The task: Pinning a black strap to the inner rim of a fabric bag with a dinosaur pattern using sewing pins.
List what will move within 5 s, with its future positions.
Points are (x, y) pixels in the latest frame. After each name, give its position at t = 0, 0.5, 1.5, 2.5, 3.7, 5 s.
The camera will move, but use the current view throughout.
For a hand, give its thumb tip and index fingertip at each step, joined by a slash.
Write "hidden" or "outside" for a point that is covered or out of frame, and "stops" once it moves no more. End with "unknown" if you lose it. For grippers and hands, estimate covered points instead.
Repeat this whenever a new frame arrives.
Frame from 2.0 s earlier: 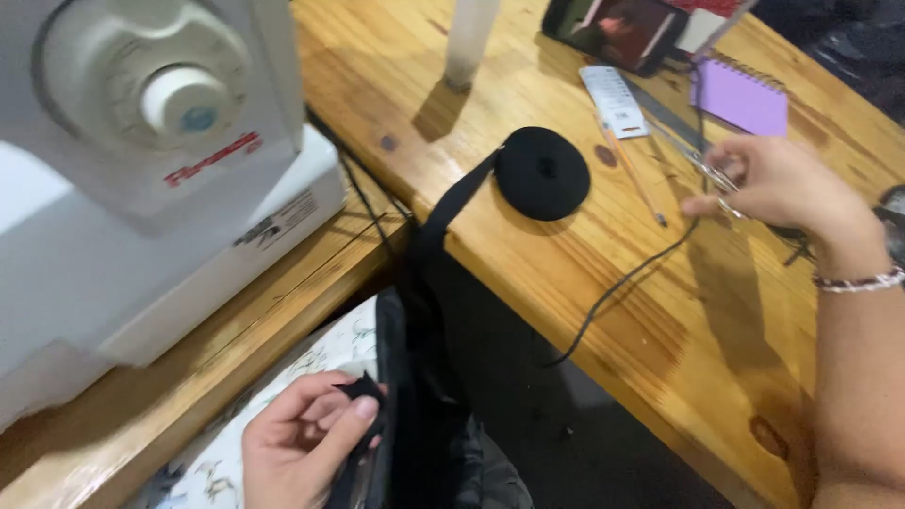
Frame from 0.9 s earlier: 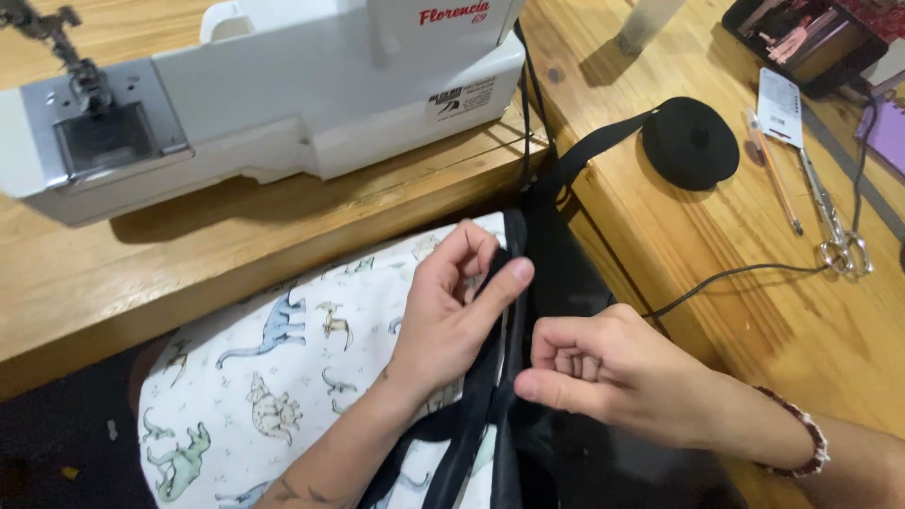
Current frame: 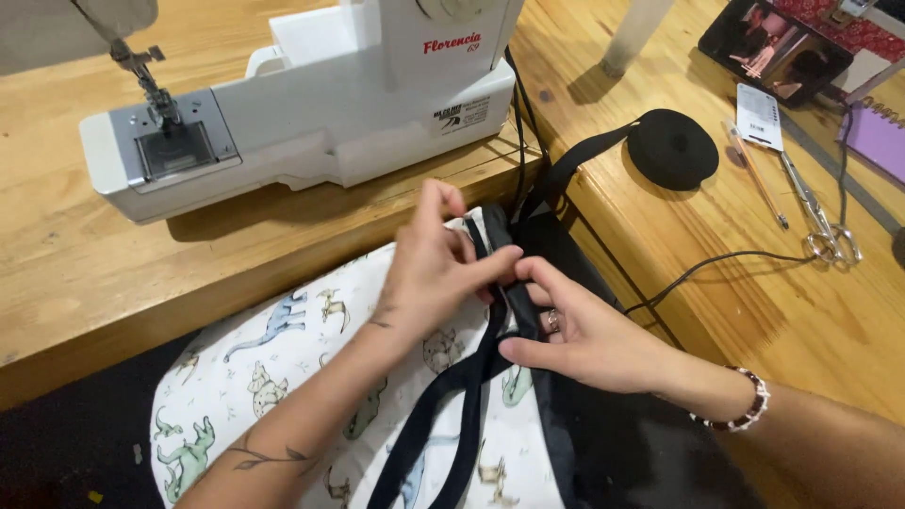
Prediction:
dinosaur-print fabric bag: (375, 375) (406, 383) (315, 374) (318, 274) (330, 341) (376, 316)
cut black strap: (467, 382) (522, 397) (449, 247) (434, 171) (380, 185) (449, 182)
left hand: (514, 254)/(465, 221) (482, 263)/(530, 273) (208, 486)/(131, 405) (322, 175)/(288, 214) (278, 280)/(282, 274) (287, 273)/(256, 275)
right hand: (500, 343)/(490, 290) (504, 341)/(517, 315) (380, 327)/(409, 316) (367, 219)/(432, 195) (353, 260)/(376, 244) (406, 192)/(461, 267)

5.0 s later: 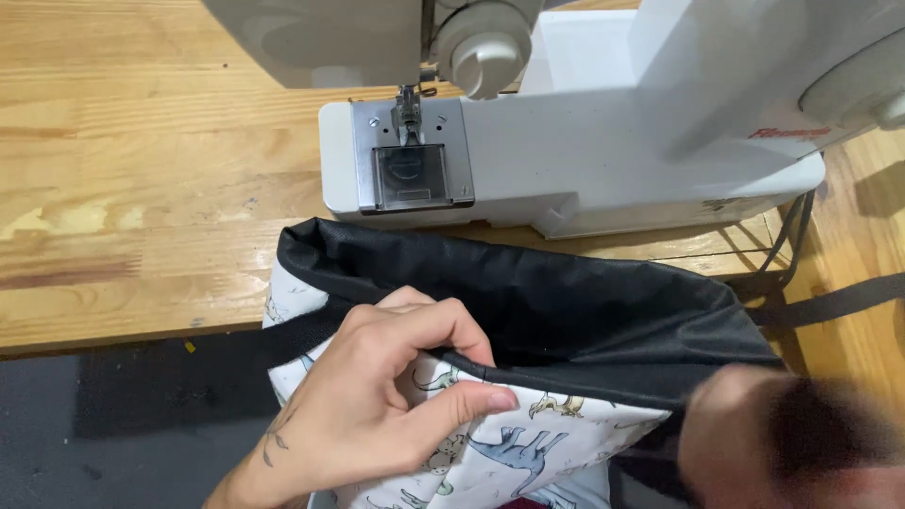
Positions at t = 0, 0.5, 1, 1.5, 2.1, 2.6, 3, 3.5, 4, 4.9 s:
dinosaur-print fabric bag: (509, 361) (502, 357) (504, 359) (499, 360) (507, 364) (509, 365) (504, 366) (499, 363) (501, 361) (496, 373)
cut black strap: (813, 431) (571, 431) (551, 420) (534, 421) (538, 419) (547, 412) (545, 415) (545, 417) (546, 423) (628, 455)
left hand: (512, 397)/(475, 381) (495, 399)/(472, 382) (511, 427)/(474, 393) (516, 437)/(477, 395) (504, 427)/(483, 392) (501, 402)/(485, 392) (507, 400)/(499, 393) (523, 414)/(510, 401) (510, 416)/(520, 386) (539, 440)/(492, 421)
right hand: (796, 481)/(743, 500) (610, 429)/(632, 438) (588, 420)/(622, 427) (557, 410)/(574, 403) (553, 402)/(573, 388) (567, 403)/(542, 381) (564, 412)/(552, 391) (572, 421)/(571, 407) (572, 436)/(557, 382) (551, 474)/(556, 391)

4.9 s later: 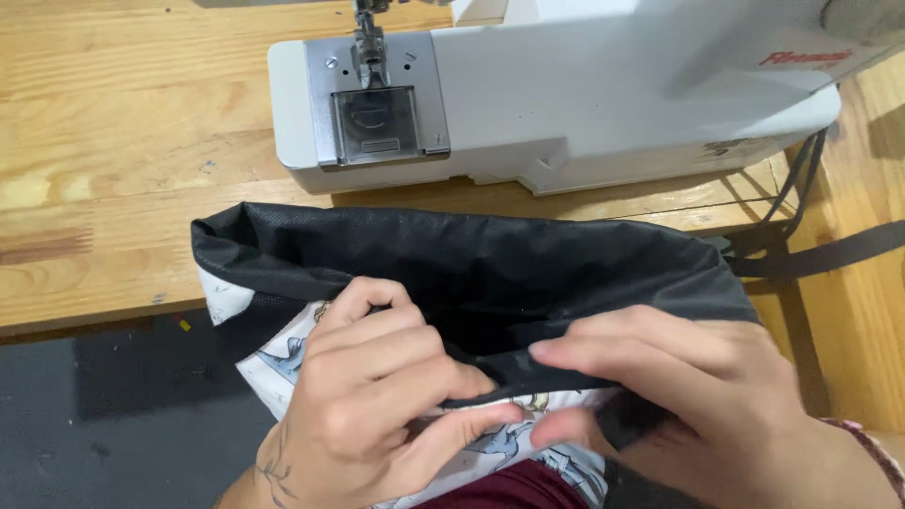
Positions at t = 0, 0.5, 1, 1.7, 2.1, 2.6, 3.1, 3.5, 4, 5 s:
dinosaur-print fabric bag: (481, 339) (485, 337) (498, 344) (479, 302) (517, 346) (511, 298) (685, 313) stops
cut black strap: (622, 420) (579, 395) (589, 385) (656, 357) (659, 405) outside outside outside (806, 245) (782, 228)
left hand: (525, 409)/(475, 390) (539, 395)/(474, 390) (521, 386)/(496, 378) (521, 354)/(516, 350) (561, 382)/(542, 373) (530, 362)/(553, 348) outside outside outside/(901, 203) (892, 134)/(896, 138)
right hand: (540, 442)/(545, 355) (623, 393)/(552, 374) (579, 382)/(543, 373) (619, 402)/(604, 335) (627, 416)/(580, 352) (659, 427)/(629, 393) outside outside outside outside

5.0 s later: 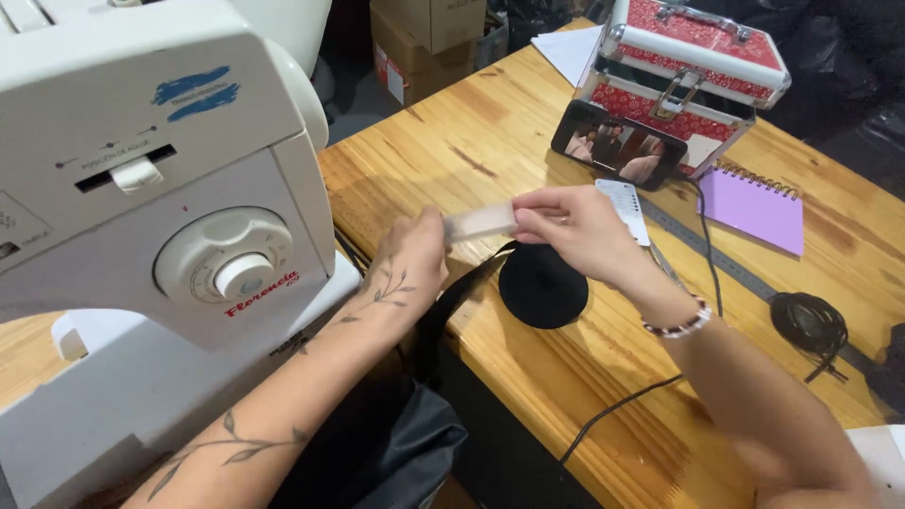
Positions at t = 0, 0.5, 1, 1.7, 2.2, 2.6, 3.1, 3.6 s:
cut black strap: (424, 332) (419, 335) (420, 317) (424, 313) (420, 319) (415, 359) (346, 456) (346, 456)
roll of black webbing: (543, 286) (543, 286) (543, 286) (543, 286) (543, 286) (543, 286) (606, 325) (555, 351)
translucent plastic pin container: (464, 226) (465, 194) (462, 180) (455, 186) (434, 187) stops
translucent plastic container cover: (498, 218) (487, 200) (527, 222) (527, 222) (527, 222) (527, 222) (527, 222) hidden
small bunch of sewing pins: hidden hidden hidden (489, 229) (470, 242) (475, 241) stops
left hand: (432, 248)/(440, 246) (421, 182)/(415, 170) (440, 221)/(427, 221) (448, 230)/(432, 216) (456, 253)/(397, 168) (430, 385)/(420, 337) outside/(311, 472) outside/(315, 499)
right hand: (516, 216)/(505, 211) (478, 205)/(468, 193) (490, 162)/(482, 155) (503, 174)/(499, 160) (487, 238)/(475, 239) (489, 238)/(481, 228) (569, 329)/(566, 302) (472, 249)/(477, 238)

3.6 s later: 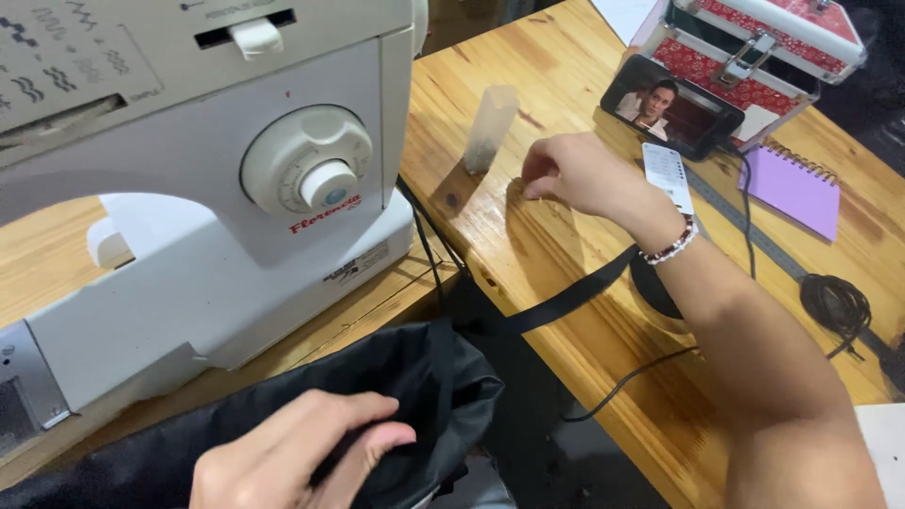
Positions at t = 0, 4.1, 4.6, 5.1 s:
cut black strap: (441, 375) (468, 467) outside outside
right hand: (524, 195)/(529, 185) (452, 438)/(441, 427) (448, 496)/(428, 488) outside

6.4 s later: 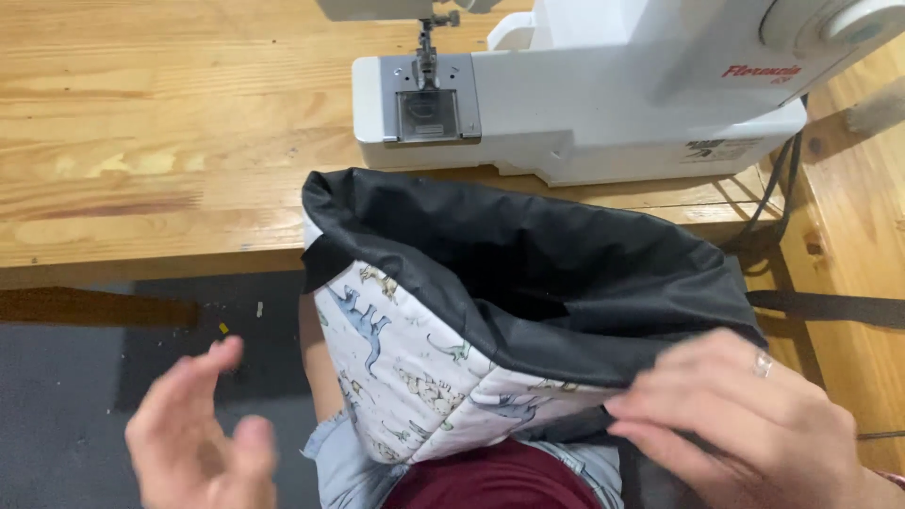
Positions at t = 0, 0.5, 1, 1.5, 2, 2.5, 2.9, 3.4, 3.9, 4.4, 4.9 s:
dinosaur-print fabric bag: (502, 311) (502, 311) (503, 319) (512, 319) (524, 316) (527, 318) (517, 317) (522, 317) (516, 317) (525, 312) (525, 317)
cut black strap: (615, 414) (538, 393) (543, 331) (538, 360) (532, 342) (527, 331) (534, 332) (535, 335) (552, 349) (534, 352) (535, 337)
left hand: (274, 416)/(214, 374) (522, 353)/(515, 339) (508, 300)/(494, 287) (496, 300)/(480, 292) (513, 325)/(495, 304) (520, 327)/(505, 306) (526, 332)/(510, 303) (531, 338)/(510, 306) (534, 329)/(510, 310) (527, 371)/(515, 308) (506, 317)/(507, 314)
right hand: (610, 426)/(616, 404) (587, 393)/(577, 389) (587, 321)/(571, 321) (561, 354)/(575, 349) (556, 357)/(588, 356) (544, 342)/(542, 310) (559, 333)/(546, 314) (561, 339)/(559, 324) (574, 339)/(564, 328) (551, 357)/(564, 347) (556, 351)/(555, 327)

